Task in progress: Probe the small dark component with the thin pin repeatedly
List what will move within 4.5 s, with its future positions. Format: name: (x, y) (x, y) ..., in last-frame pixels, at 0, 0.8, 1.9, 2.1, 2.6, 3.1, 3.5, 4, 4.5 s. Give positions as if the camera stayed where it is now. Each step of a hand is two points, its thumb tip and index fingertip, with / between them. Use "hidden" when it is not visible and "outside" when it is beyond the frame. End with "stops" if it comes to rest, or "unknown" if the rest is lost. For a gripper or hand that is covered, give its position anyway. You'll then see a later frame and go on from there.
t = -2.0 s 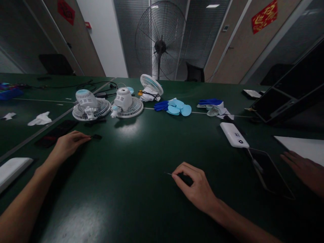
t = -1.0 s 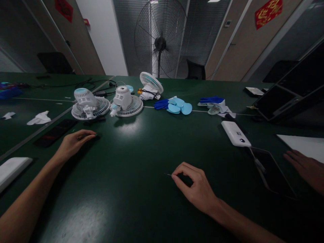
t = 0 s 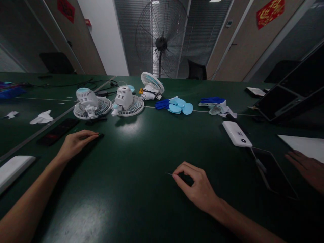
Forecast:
small dark green circuit component: (100, 135) (103, 134) (160, 176) (161, 176) (163, 178) (161, 177) (161, 178) (164, 178) (161, 177)
thin metal pin: (170, 173) (169, 173) (168, 176) (168, 178) (166, 179) (168, 178) (163, 182) (165, 181) (168, 179)
left hand: (99, 138)/(98, 135) (104, 134)/(101, 134) (160, 180)/(163, 176) (161, 181)/(163, 176) (163, 182)/(163, 178) (161, 181)/(162, 177) (161, 183)/(164, 178) (161, 182)/(165, 177) (161, 181)/(162, 177)
right hand: (176, 174)/(175, 178) (176, 175)/(174, 178) (175, 178)/(172, 181) (175, 179)/(172, 182) (171, 180)/(168, 182) (175, 179)/(173, 182) (170, 185)/(166, 185) (173, 185)/(170, 185) (175, 182)/(174, 184)

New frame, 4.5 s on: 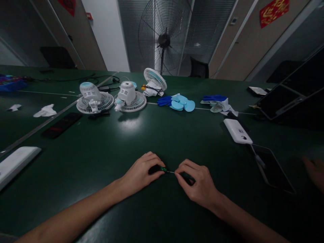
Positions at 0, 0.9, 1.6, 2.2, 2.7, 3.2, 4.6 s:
small dark green circuit component: (164, 169) (164, 171) (164, 173) (162, 169) (162, 170) (128, 146) (98, 132)
thin metal pin: (171, 171) (169, 171) (166, 176) (170, 170) (166, 174) stops
left hand: (164, 173)/(165, 169) (165, 175)/(167, 171) (162, 176)/(167, 171) (163, 174)/(164, 170) (163, 174)/(165, 170) (124, 150)/(126, 144) (90, 133)/(89, 128)
right hand: (178, 174)/(176, 176) (176, 173)/(173, 175) (173, 178)/(170, 180) (177, 172)/(175, 174) (174, 177)/(170, 177) stops

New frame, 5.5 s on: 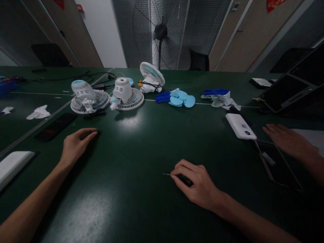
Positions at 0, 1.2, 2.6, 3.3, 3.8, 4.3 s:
small dark green circuit component: (96, 132) (152, 160) (164, 166) (165, 167) (163, 169) (113, 136)
thin metal pin: (167, 174) (169, 173) (169, 168) (168, 166) (164, 185) hidden
left hand: (98, 134)/(96, 130) (152, 162)/(154, 160) (168, 171)/(171, 167) (169, 171)/(169, 169) (163, 173)/(169, 169) (116, 141)/(117, 135)
right hand: (175, 176)/(172, 177) (176, 175)/(173, 176) (176, 170)/(172, 171) (173, 168)/(170, 170) (175, 192)/(166, 188) (280, 198)/(254, 197)

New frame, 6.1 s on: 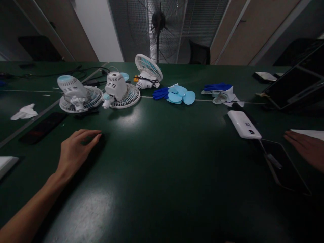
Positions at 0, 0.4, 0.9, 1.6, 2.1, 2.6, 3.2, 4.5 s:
small dark green circuit component: (101, 134) (101, 133) (100, 132) (99, 133) (100, 132) (100, 132) (129, 147) (162, 175)
thin metal pin: hidden hidden hidden outside outside outside (163, 214) (162, 183)
left hand: (101, 137)/(101, 133) (101, 136)/(101, 132) (99, 135)/(99, 132) (98, 134)/(97, 132) (101, 137)/(101, 133) (100, 137)/(100, 133) (128, 151)/(129, 148) (162, 181)/(169, 167)
right hand: (242, 218)/(233, 208) outside/(158, 231) outside outside outside outside (173, 212)/(168, 215) (171, 185)/(168, 187)

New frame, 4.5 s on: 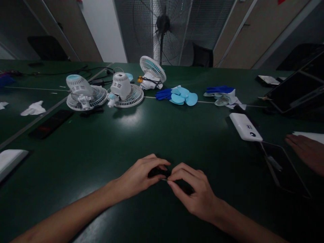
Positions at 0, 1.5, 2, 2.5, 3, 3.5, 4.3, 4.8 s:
small dark green circuit component: (164, 172) (105, 128) (105, 128) (107, 128) (106, 126) (136, 149) (161, 175) (161, 176)
left hand: (164, 178)/(171, 165) (100, 133)/(98, 134) (100, 129)/(99, 125) (107, 129)/(107, 125) (106, 128)/(105, 125) (136, 150)/(135, 150) (160, 180)/(164, 176) (161, 181)/(165, 176)

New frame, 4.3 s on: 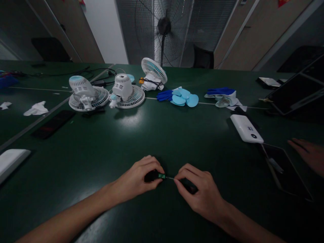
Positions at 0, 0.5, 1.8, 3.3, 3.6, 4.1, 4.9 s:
small dark green circuit component: (162, 176) (162, 177) (102, 130) (102, 128) (102, 128) (102, 128) (111, 133)
thin metal pin: (171, 178) (164, 181) (170, 177) stops
left hand: (161, 181)/(165, 177) (162, 182)/(166, 176) (98, 135)/(92, 129) (100, 131)/(100, 125) (101, 130)/(101, 125) (101, 129)/(99, 125) (111, 135)/(110, 134)
right hand: (179, 181)/(176, 183) (172, 182)/(169, 185) (178, 180)/(176, 183) stops

